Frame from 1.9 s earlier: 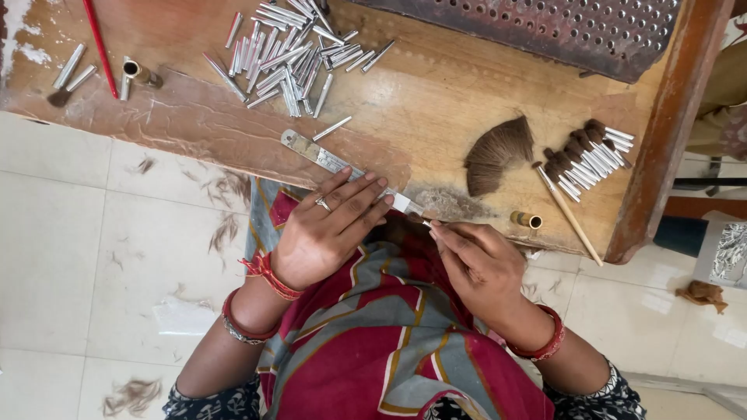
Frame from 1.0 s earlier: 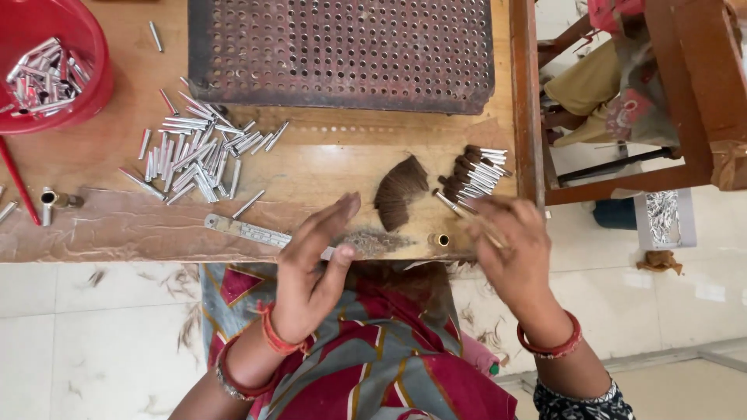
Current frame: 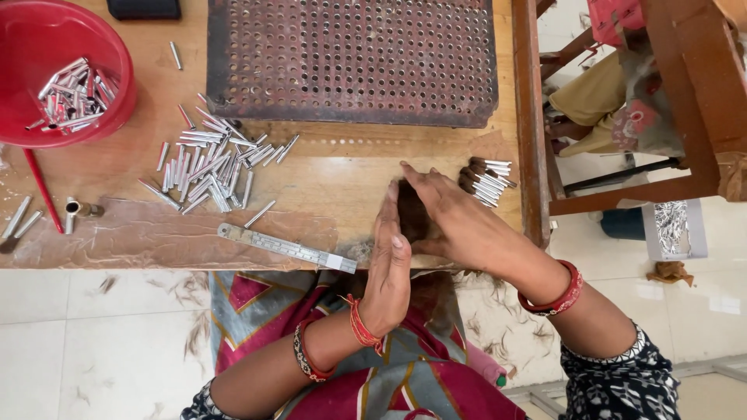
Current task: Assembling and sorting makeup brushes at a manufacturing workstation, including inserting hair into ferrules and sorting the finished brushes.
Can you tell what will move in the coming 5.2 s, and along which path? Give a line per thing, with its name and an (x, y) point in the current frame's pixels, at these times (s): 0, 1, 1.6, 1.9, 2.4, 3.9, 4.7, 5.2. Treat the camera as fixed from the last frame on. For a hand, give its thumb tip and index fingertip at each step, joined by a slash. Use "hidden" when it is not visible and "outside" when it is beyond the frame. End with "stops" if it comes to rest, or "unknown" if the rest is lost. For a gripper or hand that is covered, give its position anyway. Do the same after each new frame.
brown hair bundle: (412, 210) (405, 212) (409, 222) (409, 224) (412, 225) (398, 208) stops
small tuft of brown hair: hidden hidden hidden hidden hidden (407, 285) (433, 293) (443, 277)
left hand: (397, 237)/(391, 191) (389, 268)/(380, 210) (411, 241)/(409, 181) (409, 240)/(411, 188) (410, 252)/(410, 175) (404, 296)/(400, 279) (424, 299)/(433, 296) (465, 243)/(458, 222)
right hand: (412, 249)/(408, 163) (479, 270)/(451, 197) (447, 281)/(420, 266) (453, 275)/(419, 260) (426, 269)/(422, 263) (422, 293)/(419, 285) (451, 301)/(442, 287) (493, 253)/(493, 246)

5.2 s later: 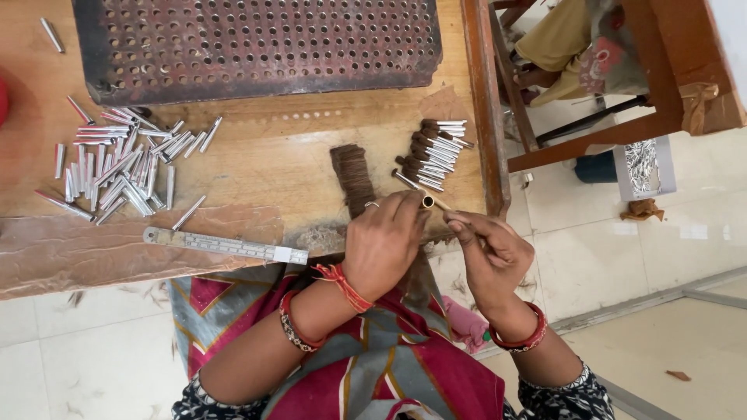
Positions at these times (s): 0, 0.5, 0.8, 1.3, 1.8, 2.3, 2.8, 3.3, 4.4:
brass shaping cup: (427, 203) (417, 234) (411, 245) (403, 248) (399, 236) (399, 235) (399, 229) hidden (396, 238)
small tuft of brown hair: (402, 257) (411, 240) (412, 242) (408, 248) (403, 233) (403, 234) (400, 230) hidden (398, 265)
left hand: (426, 216)/(417, 195) (399, 250)/(411, 221) (388, 261)/(402, 236) (390, 260)/(393, 221) (392, 253)/(382, 225) (398, 250)/(384, 225) (387, 240)/(388, 223) (391, 241)/(391, 225) (376, 269)/(382, 267)
right hand: (456, 225)/(455, 217) (430, 239)/(429, 228) (417, 258)/(421, 229) (410, 260)/(431, 223) (407, 243)/(407, 223) (407, 244)/(404, 221) (404, 246)/(401, 219) (406, 238)/(404, 227) (422, 266)/(418, 259)

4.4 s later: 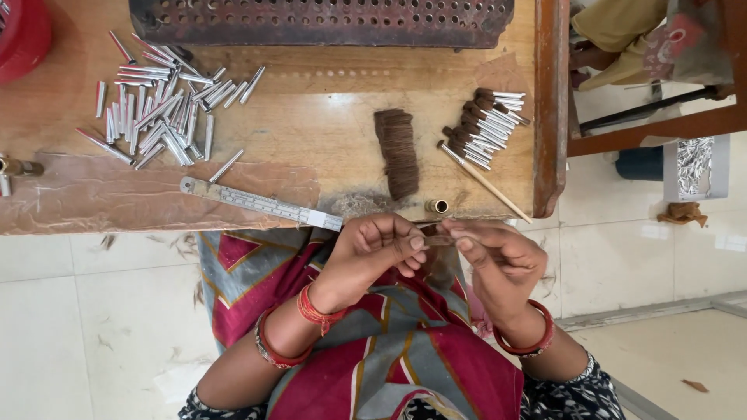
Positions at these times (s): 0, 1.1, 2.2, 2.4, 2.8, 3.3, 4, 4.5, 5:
small tuft of brown hair: (438, 240) (426, 248) (422, 253) (430, 261) (426, 263) hidden hidden hidden hidden
left hand: (414, 242)/(420, 241) (381, 242)/(378, 240) (393, 248)/(399, 239) (402, 249)/(402, 243) (401, 249)/(402, 248) (399, 248)/(398, 241) (399, 250)/(395, 238) (403, 252)/(403, 243) (398, 249)/(396, 241)
right hand: (464, 243)/(460, 236) (439, 253)/(440, 243) (439, 262)/(438, 251) (445, 266)/(440, 253) (433, 264)/(434, 251) (433, 260)/(426, 238) (436, 278)/(439, 236) (439, 268)/(428, 245) (424, 276)/(435, 237)

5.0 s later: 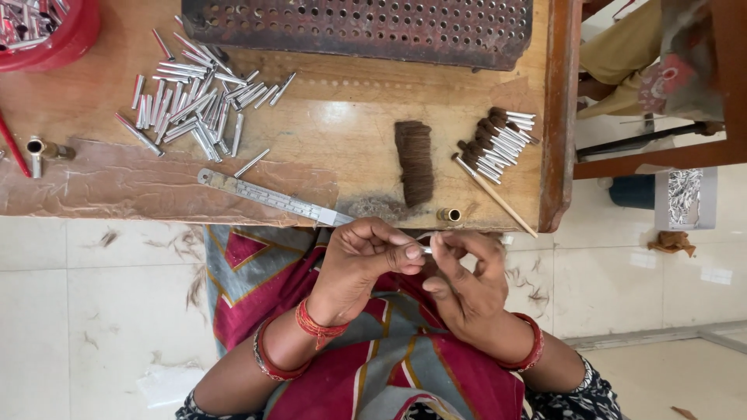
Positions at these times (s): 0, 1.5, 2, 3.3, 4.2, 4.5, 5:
wooden-handled brush: (496, 196) (462, 243) (481, 198) (484, 193) stops
small tuft of brown hair: hidden (399, 207) (426, 218) hidden (372, 227) (354, 223) (347, 222)
silver ferrule: (425, 250) (411, 215) (420, 224) (433, 238) (385, 230) (367, 226) (361, 226)
left hand: (405, 251)/(404, 243) (409, 222)/(405, 214) (419, 235)/(418, 218) (426, 259)/(428, 244) (332, 240)/(330, 222) (319, 234)/(313, 208) (318, 232)/(315, 208)
right hand: (430, 278)/(444, 240) (470, 250)/(464, 235) (488, 210)/(487, 196) (441, 244)/(446, 237) (393, 244)/(390, 226) (379, 238)/(371, 223) (373, 239)/(368, 227)

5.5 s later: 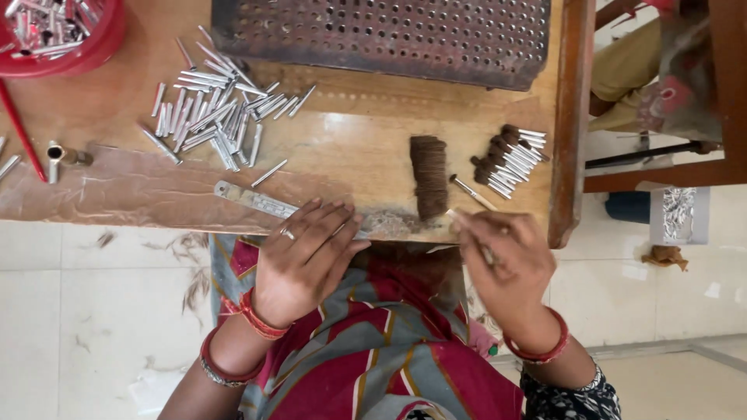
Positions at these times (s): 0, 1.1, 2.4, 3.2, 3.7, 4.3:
brown hair bundle: (430, 176) (436, 198) (447, 169) stops
brass shaping cup: (463, 227) (463, 227) (463, 227) (463, 227) (480, 226) (491, 220)
small tuft of brown hair: hidden hidden (423, 253) (461, 264) (476, 226) (481, 220)
left hand: (359, 242)/(355, 218) (432, 224)/(450, 148) (413, 252)/(411, 233) (451, 265)/(457, 266) (465, 234)/(472, 214) (468, 231)/(474, 212)
right hand: (462, 229)/(462, 213) (446, 243)/(445, 238) (438, 258)/(437, 250) (474, 270)/(475, 259) (490, 233)/(492, 222) (478, 246)/(497, 215)

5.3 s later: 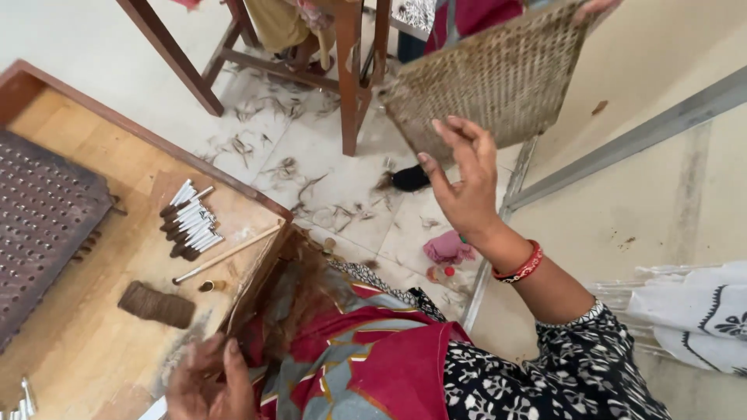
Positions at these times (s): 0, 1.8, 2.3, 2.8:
tan perforated metal rack: (490, 84) hidden (372, 262) (443, 191)
right hand: (424, 158)/(437, 124) outside (552, 146)/(575, 119) unknown

